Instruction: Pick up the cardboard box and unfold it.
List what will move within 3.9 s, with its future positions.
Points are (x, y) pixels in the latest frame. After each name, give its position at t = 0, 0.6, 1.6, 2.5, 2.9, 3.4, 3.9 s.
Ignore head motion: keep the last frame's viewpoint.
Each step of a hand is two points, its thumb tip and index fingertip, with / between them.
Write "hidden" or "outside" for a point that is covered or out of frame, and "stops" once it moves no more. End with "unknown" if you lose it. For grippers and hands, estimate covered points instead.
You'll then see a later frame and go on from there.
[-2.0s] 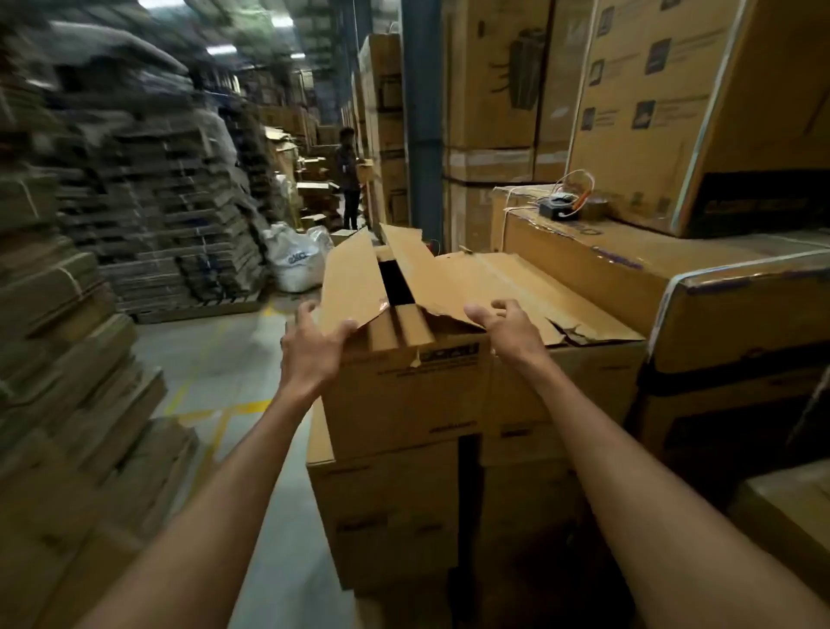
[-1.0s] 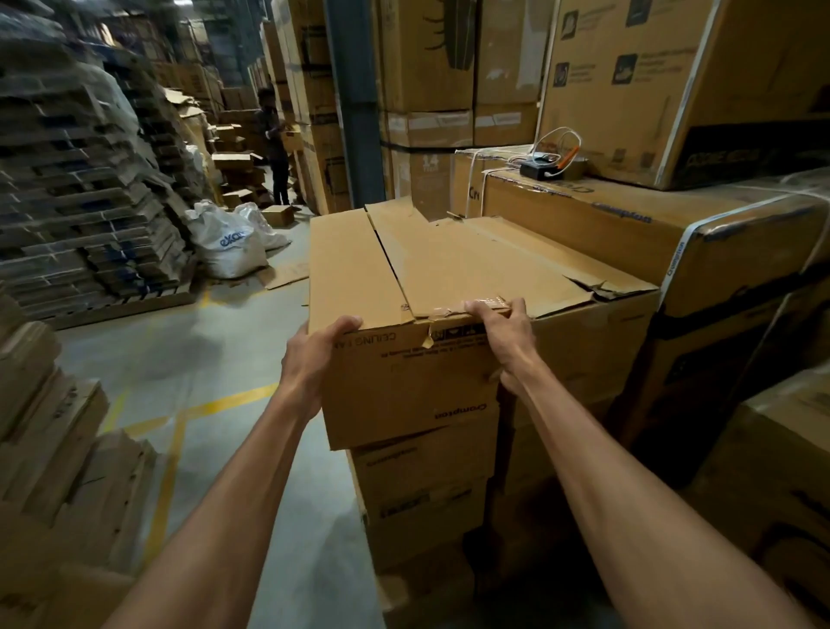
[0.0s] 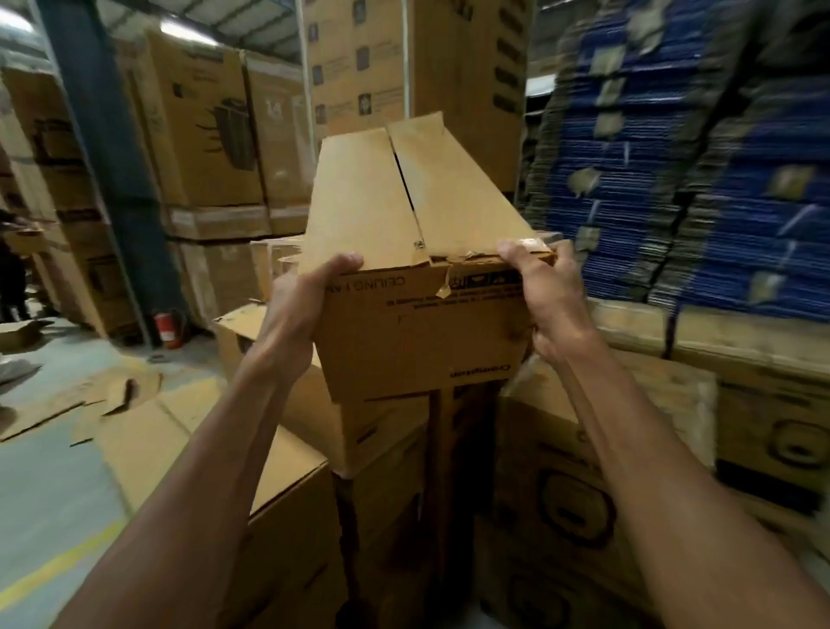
cardboard ceiling fan box with loose flaps: (418, 259) (638, 331) (627, 340) (643, 341) (660, 284) (632, 335) (630, 335)
left hand: (354, 258)/(355, 262) (575, 320)/(563, 321) (596, 331)/(583, 324) (674, 346)/(665, 313) (630, 267)/(623, 260) (609, 383)/(623, 400) (609, 347)/(607, 358)
right hand: (505, 237)/(525, 247) (725, 327)/(768, 341) (695, 352)/(709, 372) (643, 393)/(666, 422) (674, 291)/(738, 269) (616, 342)/(601, 298) (617, 339)/(620, 342)

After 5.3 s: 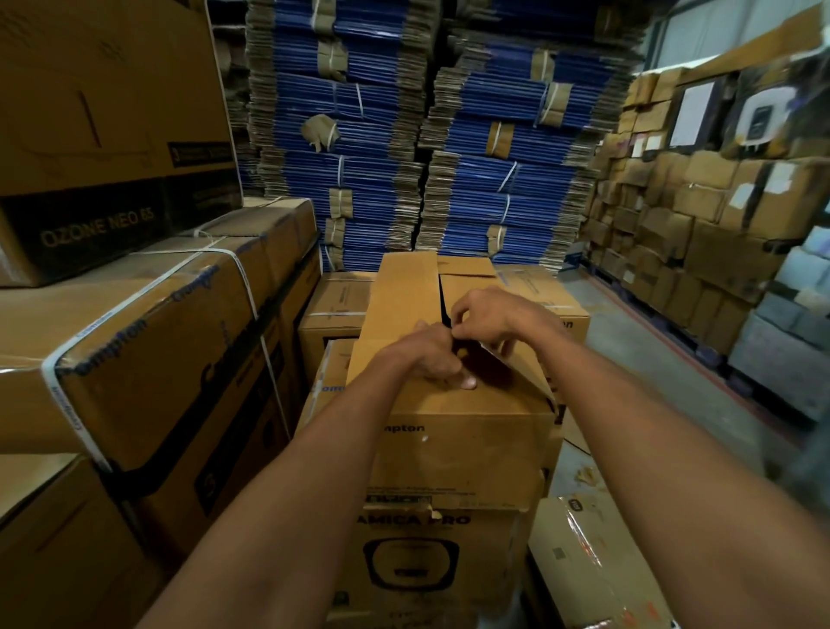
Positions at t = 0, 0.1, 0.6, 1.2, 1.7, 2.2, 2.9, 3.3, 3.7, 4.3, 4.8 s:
cardboard ceiling fan box with loose flaps: (451, 383) (447, 382) (445, 383) (433, 365) (433, 359) (440, 359) (429, 356) (456, 369) (446, 373) (425, 364) (451, 364)
left hand: (472, 381)/(463, 354) (468, 382)/(456, 356) (472, 380)/(453, 327) (437, 380)/(442, 354) (517, 453)/(489, 419) (451, 365)/(452, 360) (318, 284)/(319, 288) (392, 297)/(394, 297) (443, 354)/(447, 302) (369, 305)/(361, 261) (462, 325)/(441, 316)
right hand: (453, 329)/(457, 333) (451, 327)/(453, 331) (474, 310)/(468, 311) (467, 344)/(460, 350) (442, 383)/(436, 350) (425, 389)/(431, 358) (434, 403)/(431, 387) (424, 313)/(445, 338) (390, 304)/(417, 318) (459, 312)/(460, 303) (450, 329)/(457, 310)

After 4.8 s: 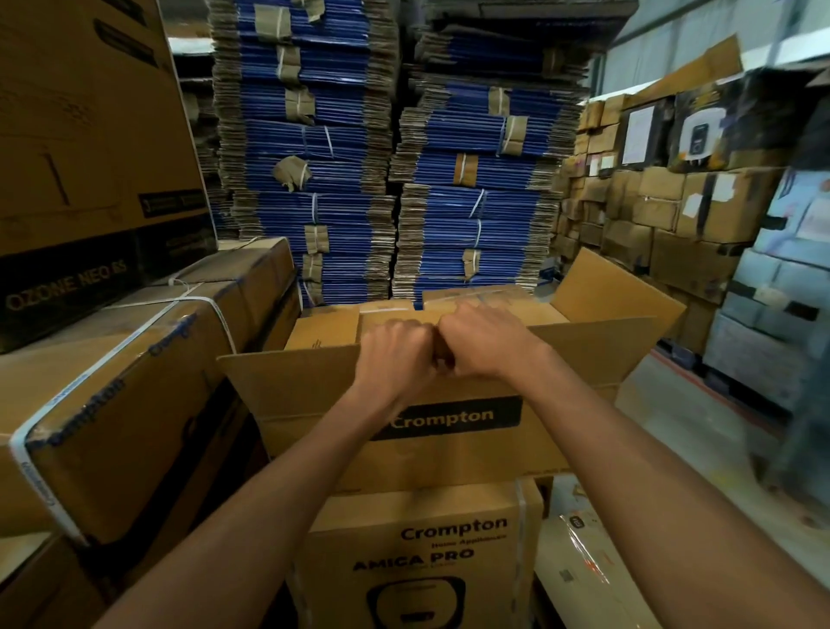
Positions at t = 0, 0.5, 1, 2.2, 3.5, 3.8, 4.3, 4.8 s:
cardboard ceiling fan box with loose flaps: (441, 396) (438, 389) (434, 387) (417, 363) (432, 381) (432, 391) (425, 332) (423, 391)
left hand: (449, 356)/(427, 348) (359, 402)/(359, 399) (259, 341)/(260, 343) (250, 383)/(270, 343) (308, 377)/(268, 373) (327, 445)/(300, 428) (303, 380)/(265, 369) (247, 383)/(272, 378)
right hand: (438, 362)/(443, 342) (463, 390)/(429, 384) (430, 404)/(431, 386) (445, 279)/(435, 234) (576, 312)/(605, 279) (561, 409)/(597, 396) (564, 364)/(601, 340) (567, 365)/(586, 349)

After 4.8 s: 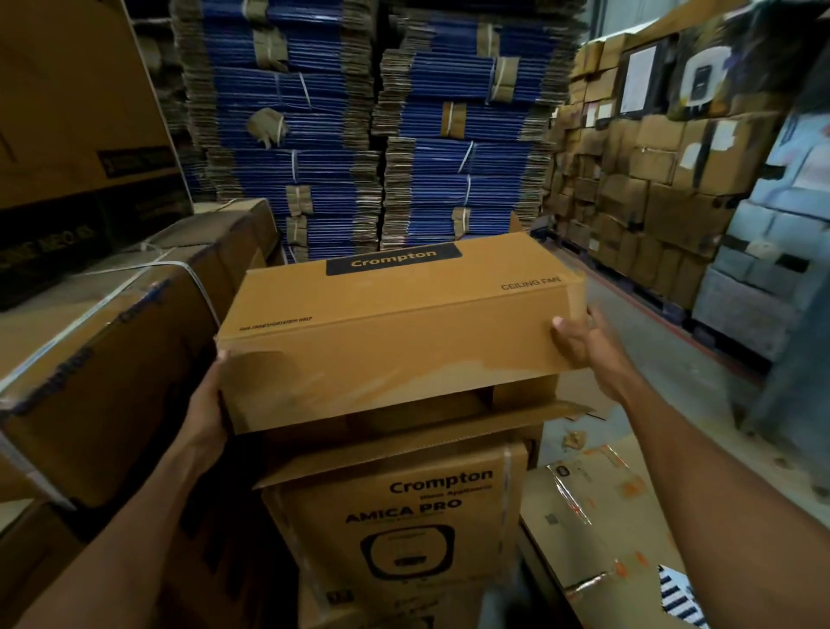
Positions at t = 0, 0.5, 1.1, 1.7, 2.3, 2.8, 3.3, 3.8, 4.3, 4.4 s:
cardboard ceiling fan box with loose flaps: (405, 350) (399, 316) (393, 344) (396, 339) (387, 318) (393, 316) (397, 314) (365, 319) (368, 359) (368, 364)
left hand: (222, 346)/(249, 341) (218, 277)/(224, 287) (281, 349)/(269, 331) (303, 342)/(294, 334) (238, 322)/(219, 272) (240, 321)/(217, 266) (234, 320)/(220, 274) (287, 294)/(310, 278) (380, 275)/(396, 300) (394, 355)/(400, 308)
right hand: (551, 320)/(571, 304) (547, 255)/(578, 245) (383, 381)/(398, 351) (407, 388)/(408, 385) (429, 334)/(441, 333) (558, 258)/(561, 252) (335, 343)/(375, 364) (415, 260)/(425, 287) (373, 248)/(390, 262) (391, 250)/(392, 267)

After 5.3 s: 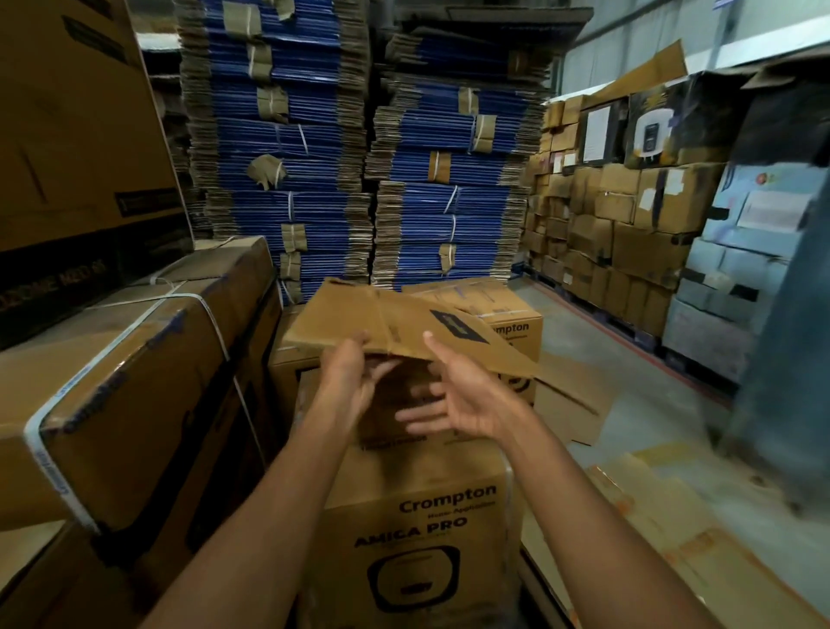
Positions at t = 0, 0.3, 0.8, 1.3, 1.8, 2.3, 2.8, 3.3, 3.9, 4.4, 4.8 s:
cardboard ceiling fan box with loose flaps: (409, 331) (427, 362) (472, 371) (658, 424) (729, 581) (733, 622) outside (677, 610) stops
taped cardboard box with torn top: (45, 577) (45, 577) (45, 577) (45, 577) (45, 577) (45, 577) (45, 577) (45, 577) (45, 577) (45, 577) outside
left hand: (371, 336)/(364, 327) (368, 396)/(353, 389) (416, 413)/(405, 405) (646, 493)/(612, 472) outside outside outside outside outside outside outside
right hand: (418, 338)/(420, 359) (497, 368)/(493, 378) (557, 394)/(549, 394) outside/(815, 492) outside outside outside outside outside outside outside/(55, 512)

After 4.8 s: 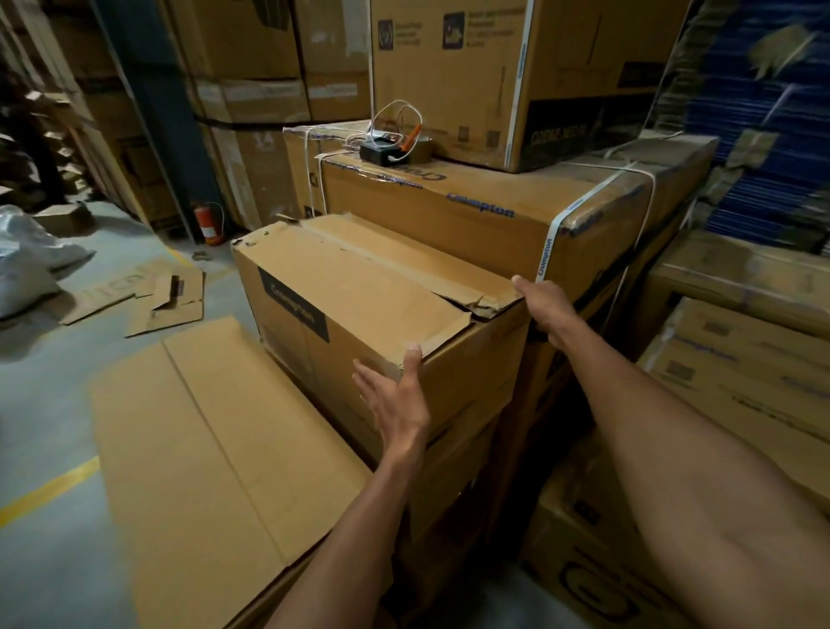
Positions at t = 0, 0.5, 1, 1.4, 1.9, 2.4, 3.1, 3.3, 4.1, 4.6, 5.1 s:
taped cardboard box with torn top: (383, 324) (392, 334) (517, 368) outside outside outside outside outside outside outside outside
left hand: (412, 344)/(351, 359) (402, 336)/(330, 353) outside/(452, 465) unknown
right hand: (515, 272)/(529, 283) (503, 267)/(525, 267) (822, 320)/(828, 309) unknown

